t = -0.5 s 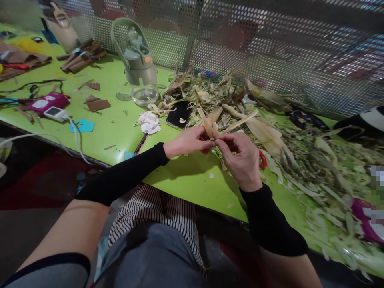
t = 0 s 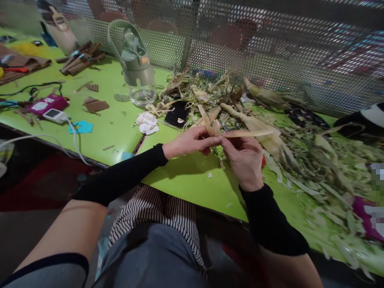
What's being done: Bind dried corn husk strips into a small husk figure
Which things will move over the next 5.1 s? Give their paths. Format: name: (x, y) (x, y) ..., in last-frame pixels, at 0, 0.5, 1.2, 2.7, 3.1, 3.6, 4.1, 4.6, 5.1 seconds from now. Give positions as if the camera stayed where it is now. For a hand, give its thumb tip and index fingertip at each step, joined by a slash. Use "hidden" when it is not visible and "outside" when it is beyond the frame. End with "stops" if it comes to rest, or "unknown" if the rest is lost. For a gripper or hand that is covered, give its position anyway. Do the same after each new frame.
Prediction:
knotted bundle of corn husk strips: (217, 136) (211, 137) (216, 144) (217, 150) (216, 151) (214, 148) (214, 146) (215, 146) (218, 137)
left hand: (225, 141)/(216, 142) (217, 141)/(214, 144) (216, 154)/(216, 160) (213, 157)/(220, 155) (216, 158)/(217, 160) (218, 153)/(215, 154) (216, 155)/(217, 157) (219, 156)/(223, 156) (218, 141)/(231, 135)
right hand: (216, 136)/(221, 136) (214, 139)/(211, 140) (213, 139)/(214, 136) (219, 150)/(223, 156) (218, 153)/(220, 158) (216, 148)/(213, 150) (217, 147)/(215, 145) (214, 145)/(215, 147) (227, 132)/(220, 142)

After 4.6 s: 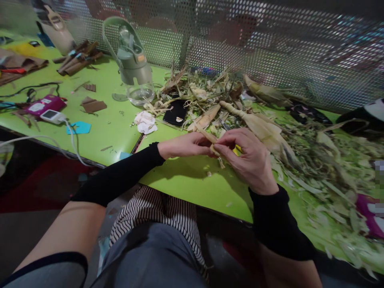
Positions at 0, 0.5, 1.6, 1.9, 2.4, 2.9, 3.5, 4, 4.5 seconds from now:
knotted bundle of corn husk strips: (214, 145) (217, 136) (225, 140) (227, 140) (220, 143) (215, 139) (219, 135) (226, 144) (220, 137)
left hand: (218, 155)/(222, 155) (217, 140)/(230, 134) (211, 146)/(223, 134) (216, 152)/(226, 136) (226, 145)/(219, 146) (217, 141)/(213, 137) (223, 135)/(225, 140) (229, 149)/(226, 156) (219, 133)/(223, 137)
right hand: (213, 144)/(214, 146) (225, 130)/(219, 140) (236, 124)/(228, 133) (233, 125)/(228, 136) (229, 128)/(231, 125) (221, 138)/(229, 153) (220, 131)/(216, 139) (232, 126)/(227, 130) (222, 131)/(218, 132)

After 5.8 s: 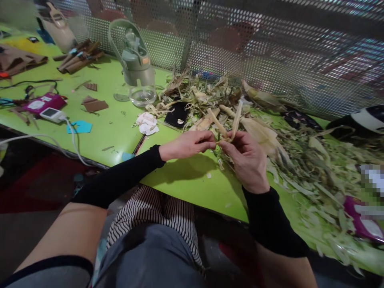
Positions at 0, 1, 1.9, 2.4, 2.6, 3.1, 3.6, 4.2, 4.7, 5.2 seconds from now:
knotted bundle of corn husk strips: (224, 139) (217, 139) (218, 140) (217, 140) (217, 147) (221, 152) (220, 147) (220, 153) (213, 141) (214, 141)
left hand: (217, 144)/(209, 149) (219, 137)/(219, 144) (217, 138)/(218, 143) (221, 144)/(220, 145) (219, 147)/(220, 152) (229, 160)/(216, 159) (224, 150)/(221, 154) (228, 155)/(223, 161) (217, 138)/(215, 143) (209, 131)/(217, 141)
right hand: (217, 141)/(221, 136) (237, 128)/(234, 128) (226, 136)/(234, 154) (218, 138)/(215, 144) (218, 137)/(215, 149) (216, 138)/(219, 145) (220, 139)/(214, 142) (221, 136)/(213, 144) (212, 147)/(214, 155) (215, 144)/(216, 153)

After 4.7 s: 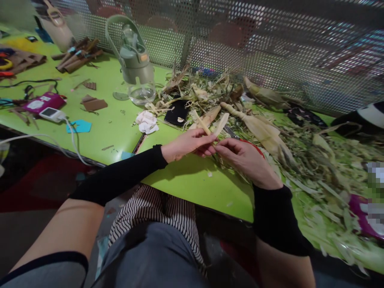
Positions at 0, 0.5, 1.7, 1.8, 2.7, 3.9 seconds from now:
left hand: (217, 136)/(216, 141) (210, 129)/(218, 139) (209, 137)/(211, 133) (208, 138)/(212, 133) (220, 138)/(216, 138) (219, 142)/(214, 137)
right hand: (212, 145)/(214, 153) (216, 142)/(217, 151) (208, 145)/(204, 142) (219, 138)/(217, 138) (216, 141)/(217, 145) (216, 138)/(224, 133)

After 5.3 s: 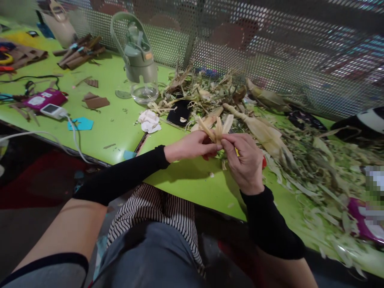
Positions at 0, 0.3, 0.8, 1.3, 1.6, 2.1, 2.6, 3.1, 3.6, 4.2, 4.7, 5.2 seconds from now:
knotted bundle of corn husk strips: (218, 140) (220, 139) (218, 139) (220, 138) (218, 137) (220, 136) (219, 137) (218, 143) (221, 147) stops
left hand: (232, 150)/(218, 150) (226, 146)/(223, 147) (227, 145)/(220, 150) (227, 144)/(221, 147) (227, 146)/(220, 148) (228, 141)/(224, 148) (224, 137)/(223, 148) (221, 150)/(217, 154) (225, 152)/(220, 155) (230, 145)/(218, 153) (224, 145)/(225, 148) (222, 144)/(225, 147)
right hand: (222, 140)/(214, 139) (220, 140)/(220, 133) (223, 143)/(218, 141) (220, 144)/(214, 140) (219, 143)/(211, 137) (223, 142)/(212, 136) (224, 141)/(214, 136) (218, 142)/(213, 138) (223, 145)/(221, 149) (223, 147)/(221, 150) (219, 149)/(217, 153) (221, 150)/(214, 147)

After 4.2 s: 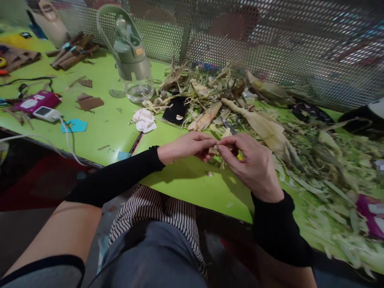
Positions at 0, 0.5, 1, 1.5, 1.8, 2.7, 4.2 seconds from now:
left hand: (228, 142)/(215, 151) (221, 142)/(222, 145) (219, 141)/(223, 144) (218, 139)/(220, 143) (220, 140)/(221, 143) (217, 140)/(220, 141) (218, 139)/(219, 140)
right hand: (220, 144)/(218, 148) (216, 147)/(214, 151) (218, 147)/(211, 145) (216, 147)/(206, 148) (216, 145)/(215, 143) stops

